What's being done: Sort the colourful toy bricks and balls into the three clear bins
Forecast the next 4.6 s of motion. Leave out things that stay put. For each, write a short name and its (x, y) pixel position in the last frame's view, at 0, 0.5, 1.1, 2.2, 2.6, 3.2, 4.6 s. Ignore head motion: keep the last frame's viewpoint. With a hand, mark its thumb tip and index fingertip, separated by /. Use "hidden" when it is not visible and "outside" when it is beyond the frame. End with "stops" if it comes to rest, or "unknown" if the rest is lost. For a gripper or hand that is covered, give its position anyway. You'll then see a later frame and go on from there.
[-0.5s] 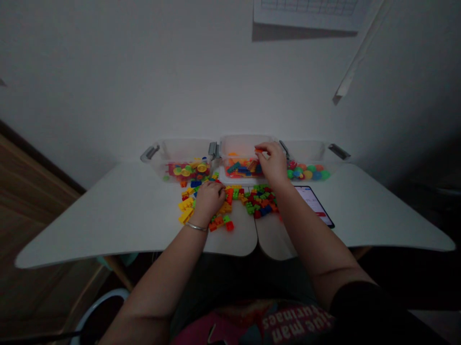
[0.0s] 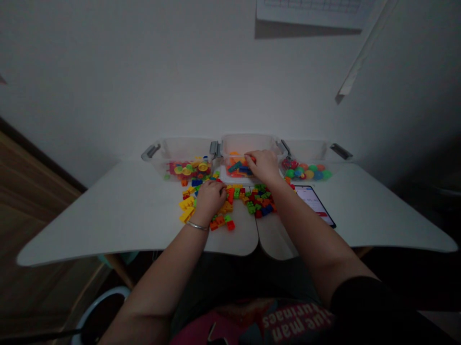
long orange toy brick: (230, 195) (230, 195) (230, 195) (232, 197) (233, 196) (234, 196) (242, 183)
right hand: (247, 156)/(246, 157) (248, 155)/(244, 154) (237, 191)/(232, 187) (230, 203)/(229, 190) (231, 203)/(232, 189) (233, 202)/(229, 191) (248, 185)/(244, 176)

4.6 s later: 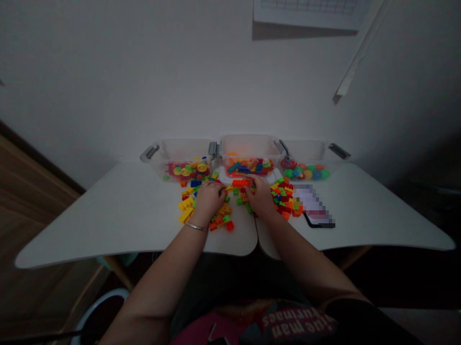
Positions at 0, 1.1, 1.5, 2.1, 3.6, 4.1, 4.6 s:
long orange toy brick: (241, 183) (238, 165) stops
left hand: (223, 191)/(226, 189) (223, 190)/(225, 189) (223, 191)/(225, 189) (225, 188)/(230, 185) (191, 181)/(190, 179) (183, 179)/(176, 177) (190, 179)/(187, 172)
right hand: (247, 185)/(244, 176) (244, 156)/(245, 160) (247, 151)/(243, 152) (240, 199)/(237, 189) (212, 232)/(208, 221) (222, 212)/(220, 207) (214, 221)/(213, 224)

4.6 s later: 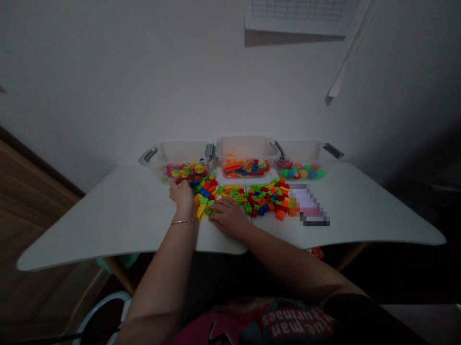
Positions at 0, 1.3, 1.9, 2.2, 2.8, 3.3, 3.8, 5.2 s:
dark red toy brick: hidden hidden (245, 191) (245, 189) (260, 157) (253, 155) (250, 158) hidden
left hand: (186, 181)/(183, 173) (228, 194)/(227, 183) stops
right hand: (210, 220)/(209, 223) (245, 192)/(240, 187) (243, 191)/(241, 189) (244, 190)/(241, 186) (262, 159)/(256, 152) (252, 153)/(248, 155) (249, 153)/(249, 153) (242, 196)/(243, 197)

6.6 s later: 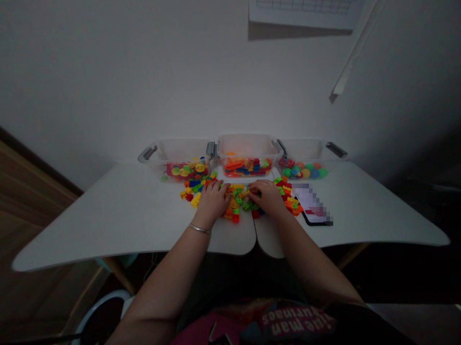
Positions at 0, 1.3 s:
small orange toy piece: (250, 192) (264, 158)
right hand: (247, 194)/(247, 191) (265, 154)/(260, 157)

